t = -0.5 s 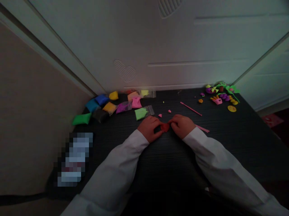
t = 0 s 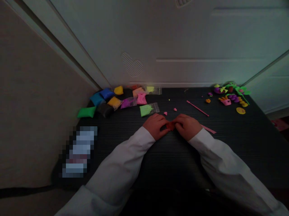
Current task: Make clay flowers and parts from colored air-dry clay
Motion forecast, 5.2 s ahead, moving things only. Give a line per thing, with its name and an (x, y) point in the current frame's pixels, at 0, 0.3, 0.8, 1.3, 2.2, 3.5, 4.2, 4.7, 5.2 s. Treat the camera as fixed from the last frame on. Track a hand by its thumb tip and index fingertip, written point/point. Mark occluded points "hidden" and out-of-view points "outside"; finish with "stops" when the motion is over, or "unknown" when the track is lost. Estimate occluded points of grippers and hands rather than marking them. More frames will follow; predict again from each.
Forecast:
right hand: (176, 123)/(171, 124) (176, 123)/(172, 124) (178, 122)/(172, 123) (176, 123)/(172, 124) (176, 123)/(169, 121) (175, 124)/(171, 124) (179, 121)/(177, 123) (178, 123)/(175, 123) (176, 124)/(174, 125)

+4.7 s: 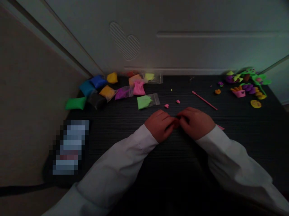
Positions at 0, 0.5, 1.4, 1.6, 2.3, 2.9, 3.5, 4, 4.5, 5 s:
red clay piece: (176, 123) (174, 122) (171, 113) (171, 111) (174, 111) (175, 113) (174, 116) (173, 117) (171, 118) (173, 115)
left hand: (174, 126)/(176, 121) (175, 125)/(174, 118) (172, 118)/(171, 112) (171, 115)/(170, 113) (168, 112)/(168, 111) (170, 114)/(169, 113) (172, 117)/(172, 110) (171, 116)/(171, 112) (171, 116)/(170, 112) (172, 117)/(171, 111)
right hand: (181, 118)/(177, 118) (179, 119)/(177, 120) (175, 115)/(173, 113) (177, 113)/(175, 110) (173, 117)/(171, 113) (173, 118)/(172, 109) (174, 115)/(173, 113) (173, 116)/(172, 113) (172, 116)/(173, 113) (176, 113)/(177, 110)

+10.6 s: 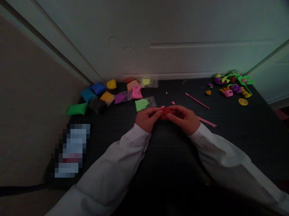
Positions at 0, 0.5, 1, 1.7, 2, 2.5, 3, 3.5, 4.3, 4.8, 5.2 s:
red clay piece: (165, 113) (165, 112) (165, 112) (165, 112) (164, 114) (165, 116) (167, 118) (167, 120) (165, 116) stops
left hand: (163, 111)/(164, 109) (166, 115)/(166, 110) (163, 112)/(167, 107) (164, 112)/(167, 111) (167, 114)/(167, 115) (166, 113)/(167, 113) (167, 115)/(168, 113) (167, 116)/(167, 113) (164, 112)/(164, 109) (165, 114)/(165, 111) (166, 115)/(164, 105)

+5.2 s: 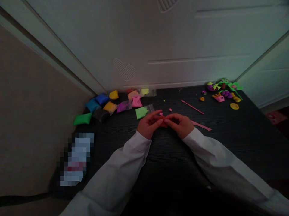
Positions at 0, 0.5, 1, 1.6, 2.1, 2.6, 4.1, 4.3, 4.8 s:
left hand: (164, 122)/(162, 112) (165, 124)/(165, 116) (165, 125)/(167, 122) (165, 122)/(164, 120) (163, 120)/(162, 116) (164, 122)/(164, 119) (163, 120)/(163, 118) (163, 120)/(163, 116) (164, 121)/(165, 117)

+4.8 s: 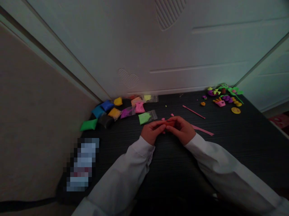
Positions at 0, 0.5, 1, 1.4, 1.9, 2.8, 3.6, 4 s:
left hand: (166, 126)/(167, 122) (165, 125)/(165, 121) (166, 127)/(164, 121) (163, 124)/(163, 119) (164, 125)/(164, 119) (165, 126)/(164, 121) (164, 124)/(162, 119) (166, 126)/(166, 120)
right hand: (167, 128)/(168, 121) (169, 127)/(168, 121) (168, 127)/(166, 122) (172, 122)/(168, 118) (168, 128)/(165, 123) (171, 123)/(170, 121) stops

